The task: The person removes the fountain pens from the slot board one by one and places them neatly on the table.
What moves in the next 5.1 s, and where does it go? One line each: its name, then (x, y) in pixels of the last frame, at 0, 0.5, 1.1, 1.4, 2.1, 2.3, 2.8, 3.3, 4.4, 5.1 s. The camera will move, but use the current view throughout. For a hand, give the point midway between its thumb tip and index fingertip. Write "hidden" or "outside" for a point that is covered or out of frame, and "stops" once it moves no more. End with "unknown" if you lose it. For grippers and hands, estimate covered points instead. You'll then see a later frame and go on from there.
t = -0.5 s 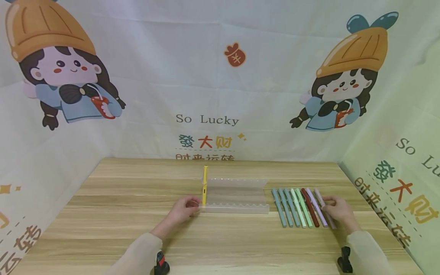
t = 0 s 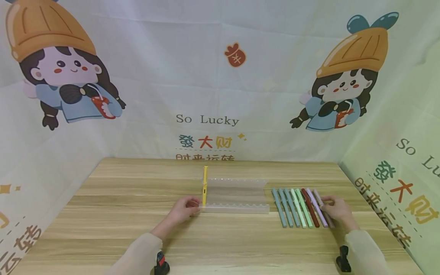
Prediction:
right hand: (310, 198) (310, 197) (301, 193) (291, 192) (267, 192) (260, 191) (241, 187) (226, 184) (207, 182) (203, 180)

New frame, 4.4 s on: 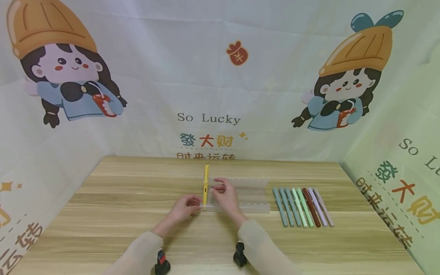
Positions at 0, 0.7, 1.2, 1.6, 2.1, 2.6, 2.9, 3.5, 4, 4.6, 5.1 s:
yellow fountain pen: (206, 186) (206, 186) (206, 185) (206, 185) (211, 178) (229, 181) (238, 184) (254, 188) (271, 191) (297, 195) (317, 198)
right hand: (208, 181) (204, 178) (203, 178) (203, 178) (209, 171) (224, 173) (233, 176) (245, 180) (261, 181) (285, 184) (304, 187)

